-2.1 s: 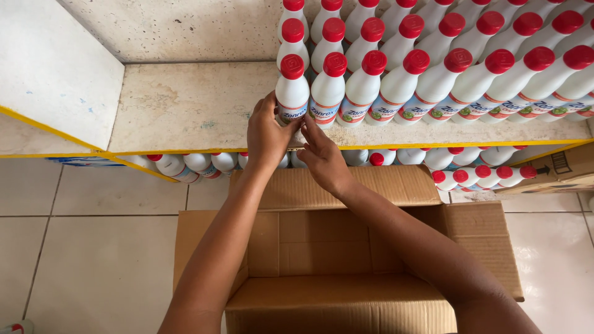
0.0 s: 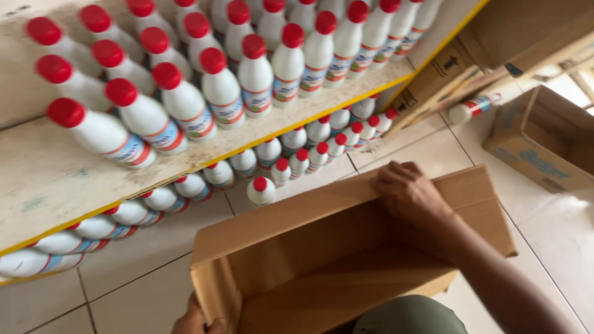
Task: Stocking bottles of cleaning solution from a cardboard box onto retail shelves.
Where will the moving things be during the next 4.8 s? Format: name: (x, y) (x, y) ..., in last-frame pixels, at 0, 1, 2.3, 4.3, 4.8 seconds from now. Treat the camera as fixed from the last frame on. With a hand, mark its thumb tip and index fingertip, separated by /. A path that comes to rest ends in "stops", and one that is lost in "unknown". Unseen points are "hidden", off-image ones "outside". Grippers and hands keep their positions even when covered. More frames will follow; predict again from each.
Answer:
empty cardboard box: (329, 255) (508, 260) hidden hidden hidden
right hand: (383, 199)/(372, 185) (434, 302)/(439, 298) (289, 239)/(289, 220) unknown

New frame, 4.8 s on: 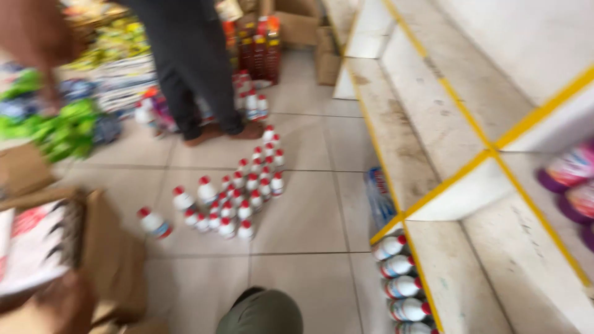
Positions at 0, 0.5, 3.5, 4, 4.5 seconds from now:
left hand: (92, 263)/(86, 274) outside unknown

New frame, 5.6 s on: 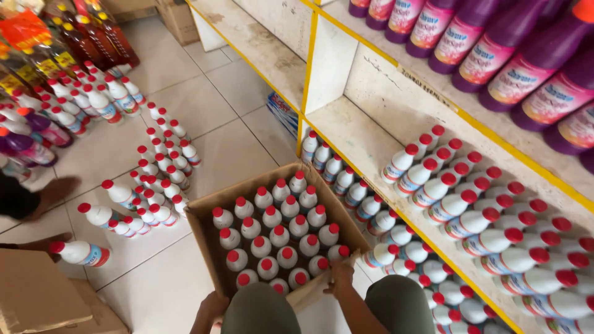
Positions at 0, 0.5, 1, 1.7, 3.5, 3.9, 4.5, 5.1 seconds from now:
cardboard box of bleach bottles: (274, 241) (278, 240) (282, 238) (279, 224) (301, 193) (299, 200) (273, 212) (271, 208)
white Zonrox bottle with red cap: (297, 182) (297, 182) (297, 182) (297, 182) (297, 182) (297, 182) (297, 182) (332, 206)
left hand: (227, 301)/(225, 303) (204, 274)/(193, 265) (229, 225)/(225, 222) (272, 174)/(268, 172) unknown

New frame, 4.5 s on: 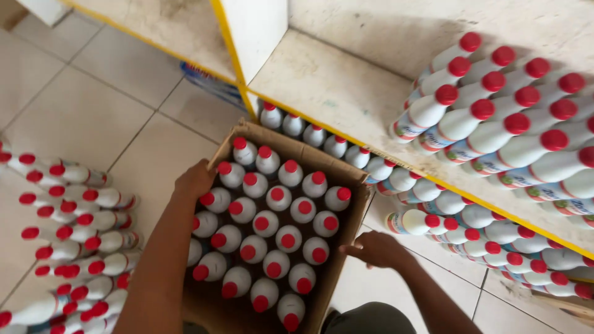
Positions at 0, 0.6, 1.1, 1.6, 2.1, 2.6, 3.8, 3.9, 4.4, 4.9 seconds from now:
cardboard box of bleach bottles: (267, 232) (267, 230) (260, 219) stops
white Zonrox bottle with red cap: (338, 198) (312, 192) (300, 179) (254, 159) (233, 83) outside (261, 28) stops
white Zonrox bottle with red cap: (326, 224) (326, 224) (326, 224) (326, 224) (326, 224) (326, 224) (326, 224) (326, 224) (298, 210) (312, 194)
left hand: (216, 168)/(207, 164) (220, 168)/(212, 156) (259, 139)/(254, 121) (305, 185)/(302, 144) (290, 125)/(282, 88) (289, 31)/(284, 18) (260, 164)/(260, 156) (257, 174)/(258, 161) (308, 213)/(310, 201) (313, 226)/(323, 193)
right hand: (342, 246)/(357, 256) (349, 205)/(347, 184) (355, 174)/(363, 157) (328, 136)/(336, 122) (281, 121)/(304, 97) (285, 20)/(307, 10) (316, 148)/(315, 137) (328, 174)/(320, 165) (322, 227)/(326, 206) (345, 182)/(350, 169)

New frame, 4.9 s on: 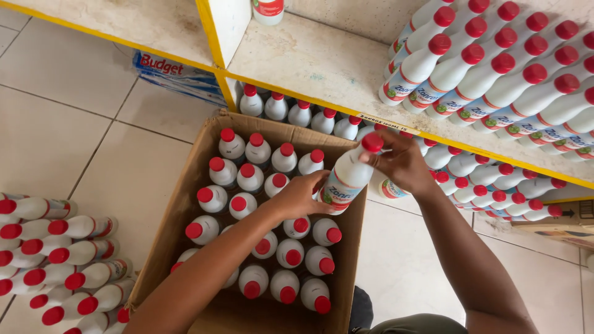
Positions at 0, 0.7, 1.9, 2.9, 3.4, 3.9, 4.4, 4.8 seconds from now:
white Zonrox bottle with red cap: (348, 176) (322, 93) outside outside stops
white Zonrox bottle with red cap: (311, 162) (311, 162) (311, 162) (311, 162) (316, 158) (341, 128) (320, 98) (327, 68)
left hand: (333, 212)/(333, 176) (321, 139)/(307, 100) (292, 35)/outside (297, 170)/(294, 161) (297, 178)/(293, 164) (328, 175)/(322, 138) (321, 152)/(309, 123) (321, 117)/(306, 85)
right hand: (361, 158)/(362, 144) (308, 136)/(320, 106) (289, 10)/outside (319, 181)/(326, 155) (308, 170)/(320, 146) (341, 133)/(359, 102) (321, 138)/(333, 103) (307, 114)/(325, 86)

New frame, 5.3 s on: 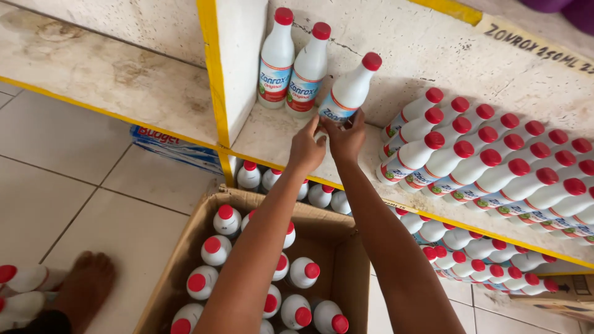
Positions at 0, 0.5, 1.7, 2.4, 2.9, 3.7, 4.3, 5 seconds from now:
white Zonrox bottle with red cap: (347, 91) (341, 80) (351, 87) stops
white Zonrox bottle with red cap: (304, 272) (304, 272) (303, 271) (335, 240) (333, 194) (368, 96) (364, 88) (359, 107)
left hand: (324, 137)/(316, 111) (319, 128)/(315, 102) (298, 279)/(297, 260) (327, 277)/(321, 234) (325, 225)/(319, 191) (356, 124)/(351, 99) (348, 118)/(342, 112) (314, 221)/(309, 195)
right hand: (323, 118)/(345, 103) (320, 107)/(348, 92) (304, 292)/(306, 251) (343, 261)/(340, 227) (317, 229)/(331, 200) (352, 125)/(375, 109) (350, 117)/(374, 102) (335, 178)/(351, 156)

